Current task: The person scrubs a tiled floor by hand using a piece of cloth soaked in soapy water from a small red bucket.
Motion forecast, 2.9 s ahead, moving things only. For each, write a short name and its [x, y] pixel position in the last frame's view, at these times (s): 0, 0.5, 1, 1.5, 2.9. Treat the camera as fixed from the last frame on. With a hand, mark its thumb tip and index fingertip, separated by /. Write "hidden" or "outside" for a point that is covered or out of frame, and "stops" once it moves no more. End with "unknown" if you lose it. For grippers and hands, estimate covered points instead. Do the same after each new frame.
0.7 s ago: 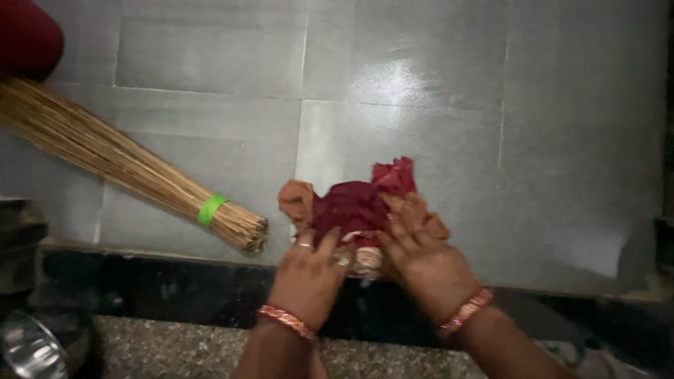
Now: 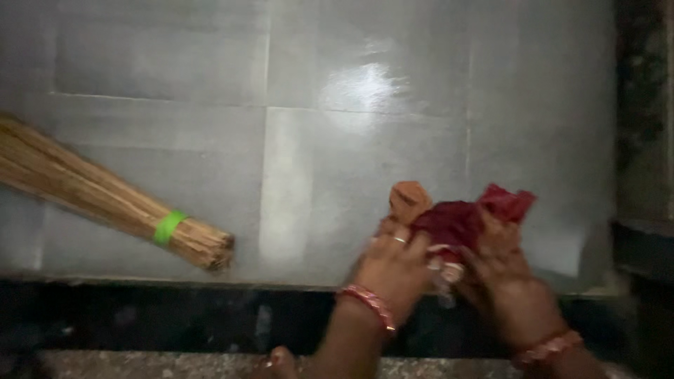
maroon and orange cloth: [455, 230] [294, 235] [237, 277] stops
straw broom with green band: [90, 195] [90, 195] outside outside [398, 359]
left hand: [419, 283]/[425, 267] [279, 293]/[284, 260] [122, 264]/[102, 280] [97, 263]/[122, 263] [435, 371]/[391, 348]
right hand: [474, 281]/[463, 242] [309, 286]/[307, 245] [133, 301]/[143, 259] [136, 289]/[162, 237] outside/[484, 377]

